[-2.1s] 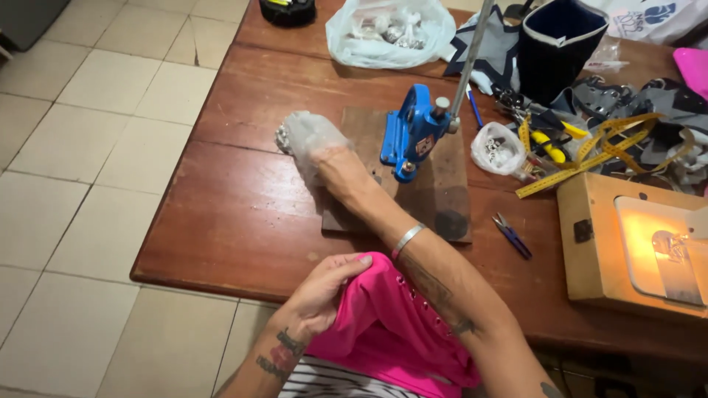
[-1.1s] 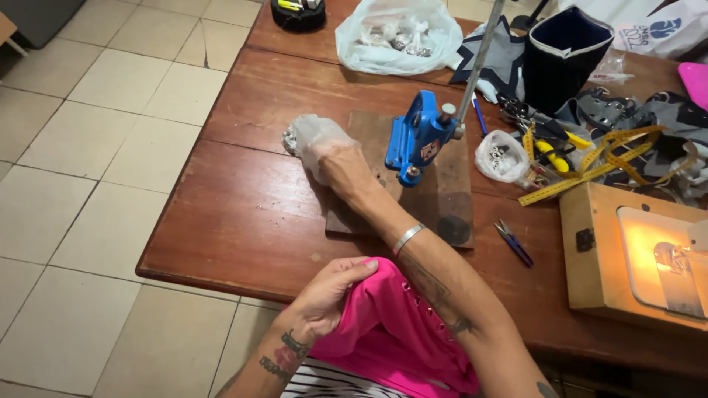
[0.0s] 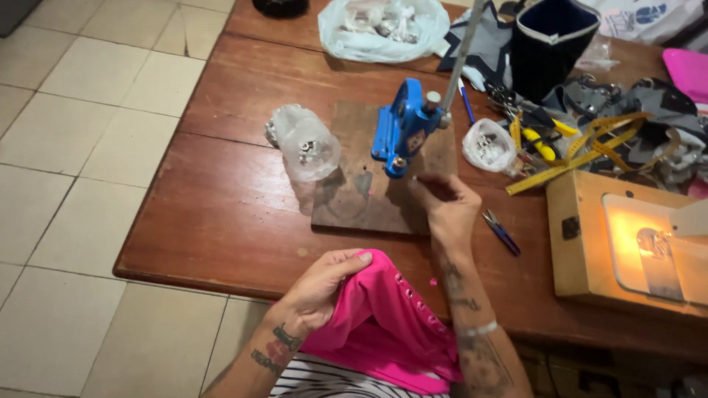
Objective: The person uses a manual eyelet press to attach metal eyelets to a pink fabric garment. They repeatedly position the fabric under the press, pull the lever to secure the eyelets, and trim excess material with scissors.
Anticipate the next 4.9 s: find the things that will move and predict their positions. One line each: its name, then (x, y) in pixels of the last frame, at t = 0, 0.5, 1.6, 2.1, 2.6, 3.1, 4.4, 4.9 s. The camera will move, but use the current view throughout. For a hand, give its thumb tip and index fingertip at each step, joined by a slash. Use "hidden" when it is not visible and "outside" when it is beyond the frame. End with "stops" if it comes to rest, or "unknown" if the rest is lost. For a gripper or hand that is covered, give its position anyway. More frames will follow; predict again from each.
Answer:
pink fabric garment: (385, 323) (386, 322) (409, 276) (420, 254) (419, 254) stops
left hand: (371, 260)/(379, 267) (372, 260)/(382, 265) (399, 212)/(401, 219) (383, 157)/(385, 169) (386, 148)/(383, 165) (386, 149)/(379, 162) (400, 165)/(399, 154) (401, 165)/(397, 152)
right hand: (407, 186)/(415, 176) (405, 163)/(411, 155) (423, 215)/(413, 225) (406, 150)/(400, 156) (403, 148)/(400, 154) (401, 146)/(400, 155) (398, 152)/(397, 147) (472, 138)/(474, 131)

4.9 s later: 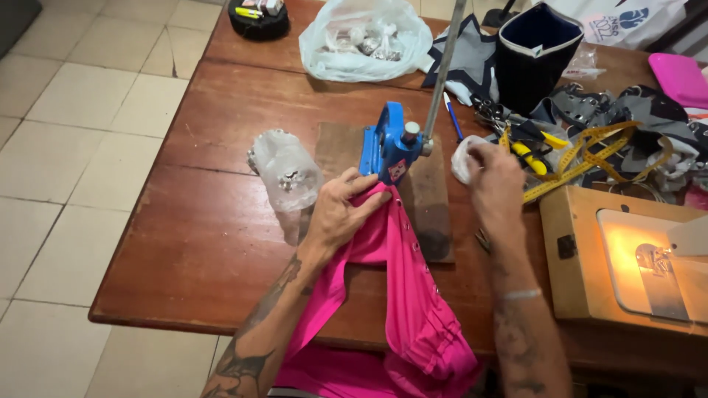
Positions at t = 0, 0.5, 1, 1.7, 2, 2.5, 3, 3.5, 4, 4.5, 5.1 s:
pink fabric garment: (404, 287) (404, 291) (403, 288) (398, 292) (397, 296) (398, 295) (397, 295) (396, 295) (398, 289) (397, 300) (397, 328)
metal lever of the blue eyelet press: (447, 57) (447, 57) (447, 57) (447, 57) (447, 57) (447, 57) (447, 57) (447, 57) (447, 57) (459, 88) (437, 209)
left hand: (387, 195)/(382, 181) (386, 194)/(383, 181) (385, 194)/(382, 182) (382, 193)/(383, 178) (382, 194)/(383, 179) (381, 195)/(383, 179) (381, 195)/(382, 181) (381, 197)/(382, 178) (351, 133)/(358, 123) outside (511, 332)/(460, 322)
right hand: (461, 160)/(463, 152) (472, 166)/(478, 163) (470, 162)/(473, 159) (380, 192)/(383, 184) (372, 197)/(375, 182) (375, 201)/(382, 183) (372, 201)/(380, 185) (374, 201)/(388, 197) (377, 196)/(388, 189) (386, 196)/(387, 195) (379, 196)/(388, 191)

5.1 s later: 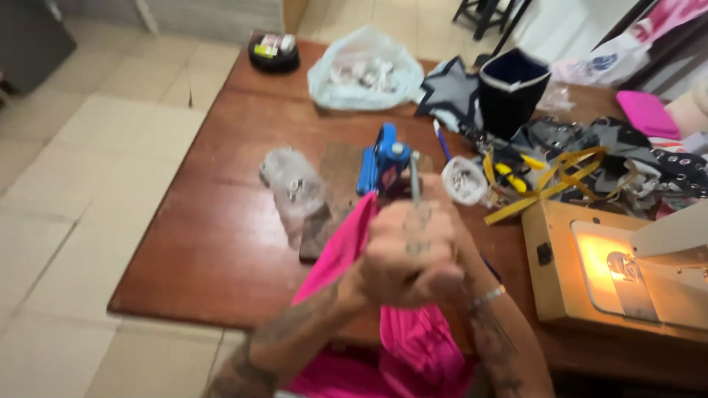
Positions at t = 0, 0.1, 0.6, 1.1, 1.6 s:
pink fabric garment: (393, 326) (393, 321) (352, 255) (355, 258) (349, 269)
metal lever of the blue eyelet press: (416, 193) (416, 188) (410, 234) (412, 246) (406, 228)
left hand: (464, 263)/(435, 278) (467, 270)/(432, 277) (429, 248)/(408, 262) (417, 230)/(401, 246) (433, 299)/(407, 303)
right hand: (375, 206)/(384, 202) (375, 209)/(384, 204) (378, 205)/(407, 214) (378, 208)/(409, 219) (379, 212)/(392, 201)

